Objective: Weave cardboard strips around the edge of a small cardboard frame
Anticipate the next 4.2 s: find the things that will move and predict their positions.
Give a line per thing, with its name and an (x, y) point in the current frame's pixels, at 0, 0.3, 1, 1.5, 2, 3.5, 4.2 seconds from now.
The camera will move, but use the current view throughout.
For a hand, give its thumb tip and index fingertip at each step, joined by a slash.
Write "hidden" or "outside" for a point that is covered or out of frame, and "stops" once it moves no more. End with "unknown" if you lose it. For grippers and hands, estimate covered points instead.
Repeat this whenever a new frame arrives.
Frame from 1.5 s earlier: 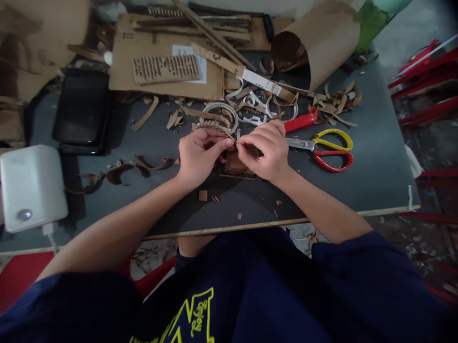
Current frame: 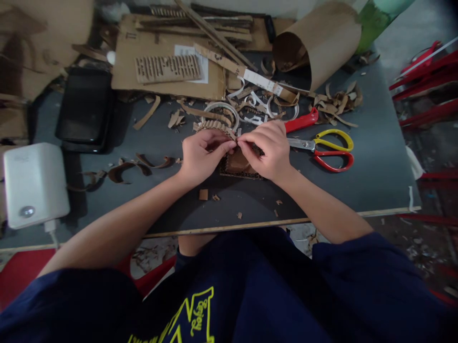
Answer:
small square cardboard frame: (240, 162) (240, 162) (240, 162) (240, 162) (240, 162) (245, 170) (238, 164)
narrow corrugated cardboard strip: (217, 127) (220, 131) (226, 136) (232, 132) (268, 110) (248, 116) (238, 132)
left hand: (236, 143)/(229, 144) (237, 147)/(233, 145) (236, 152)/(239, 147) (222, 137)/(230, 138) (231, 141)/(228, 130) (243, 170)/(251, 166) (210, 122)/(215, 115)
right hand: (240, 141)/(238, 143) (244, 140)/(243, 147) (263, 129)/(258, 135) (254, 130)/(280, 80) (264, 121)/(264, 119) (253, 127)/(250, 123) (249, 130)/(243, 129)

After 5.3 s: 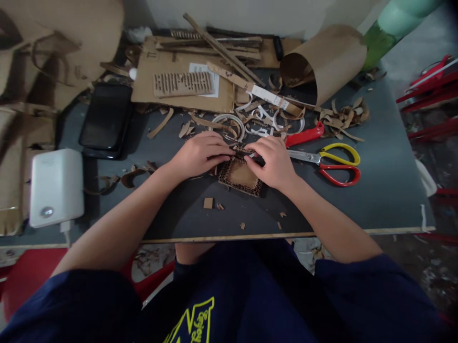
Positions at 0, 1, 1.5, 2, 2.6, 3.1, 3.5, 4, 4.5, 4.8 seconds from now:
small square cardboard frame: (241, 174) (241, 174) (241, 174) (241, 174) (241, 162) (233, 157) (228, 144) (234, 136) (233, 134) (239, 157)
narrow corrugated cardboard strip: (241, 151) (243, 151) (241, 153) (244, 157) (245, 146) (250, 139) (270, 136) (269, 150) (270, 140) (270, 146)
left hand: (229, 158)/(234, 155) (233, 158)/(234, 155) (236, 160)/(238, 134) (236, 159)/(230, 154) (233, 154)/(237, 144) (230, 147)/(231, 137) (220, 137)/(217, 120) (220, 140)/(217, 125) (232, 154)/(229, 137) (224, 156)/(232, 132)
right hand: (246, 155)/(242, 151) (251, 146)/(251, 146) (249, 164)/(251, 158) (249, 160)/(252, 159) (254, 150)/(255, 145) (247, 155)/(252, 145) (266, 139)/(260, 137) (256, 148)/(255, 143) (260, 143)/(261, 139) (258, 148)/(257, 145)

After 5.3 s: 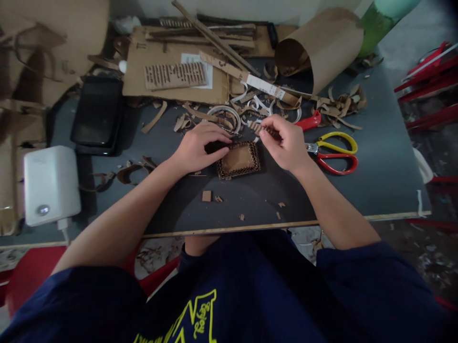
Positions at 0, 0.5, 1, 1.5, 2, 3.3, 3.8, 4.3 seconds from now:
narrow corrugated cardboard strip: (260, 129) (241, 142) (239, 142) (240, 143) (239, 140) (228, 123) (236, 128) (237, 130)
scissors with red and yellow handles: (323, 151) (323, 151) (323, 151) (323, 151) (323, 151) (295, 179) (272, 176) (270, 174)
left hand: (228, 149)/(232, 143) (227, 143)/(232, 138) (236, 148)/(238, 144) (235, 146)/(235, 145) (236, 147)/(238, 145) (224, 127)/(225, 128) (234, 142)/(233, 142) (239, 144)/(236, 145)
right hand: (258, 133)/(255, 133) (251, 142)/(245, 144) (248, 146)/(240, 143) (250, 142)/(244, 144) (244, 147)/(238, 146) (288, 195)/(289, 194) (257, 189)/(281, 195) (254, 185)/(282, 192)

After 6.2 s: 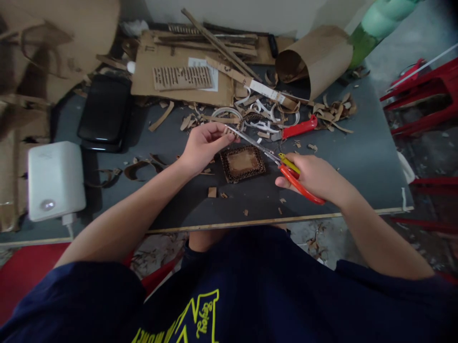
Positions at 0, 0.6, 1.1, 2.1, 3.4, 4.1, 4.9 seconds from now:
small square cardboard frame: (242, 163) (242, 163) (242, 163) (242, 163) (242, 163) (253, 165) (246, 167)
narrow corrugated cardboard strip: (233, 134) (237, 133) (236, 134) (236, 136) (243, 147) (245, 150) (244, 153)
scissors with red and yellow handles: (280, 164) (276, 169) (273, 168) (268, 168) (322, 161) stops
left hand: (237, 134)/(232, 137) (240, 133)/(235, 141) (239, 134)/(235, 143) (243, 138)/(236, 144) (242, 150)/(243, 149) (245, 164)/(245, 141) (245, 164)/(245, 159)
right hand: (271, 179)/(288, 173) (265, 177)/(279, 188) (259, 177)/(284, 186) (254, 174)/(281, 188) (248, 149)/(245, 145) (251, 149)/(248, 151) (251, 157)/(245, 150)

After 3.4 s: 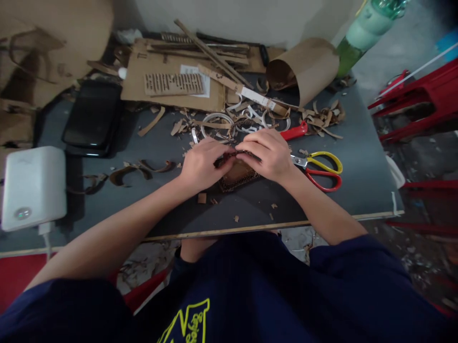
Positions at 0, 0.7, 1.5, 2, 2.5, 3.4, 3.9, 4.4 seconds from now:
left hand: (232, 155)/(234, 154) (236, 169)/(236, 146) (235, 169)/(236, 164) (232, 165)/(234, 159) (227, 161)/(233, 157) (231, 159)/(234, 161) (227, 143)/(228, 136) (241, 174)/(210, 153)
right hand: (238, 154)/(235, 150) (242, 153)/(239, 156) (242, 162)/(237, 155) (239, 163)/(238, 161) (239, 163)/(237, 160) (240, 160)/(235, 159) (228, 168)/(223, 141) (225, 172)/(199, 146)

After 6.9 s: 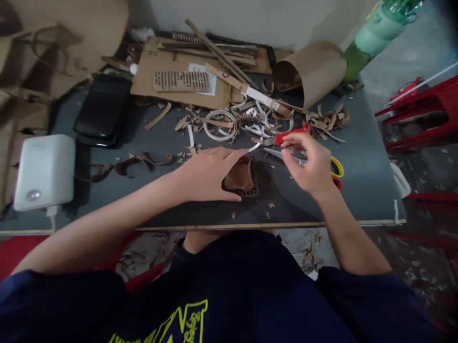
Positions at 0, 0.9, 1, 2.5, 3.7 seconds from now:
small square cardboard frame: (240, 176) (237, 173) (237, 173) (237, 173) (236, 165)
right hand: (283, 152)/(279, 141) (263, 168)/(259, 167) (256, 166)/(253, 164) (238, 155)/(234, 153) (262, 137)/(255, 117)

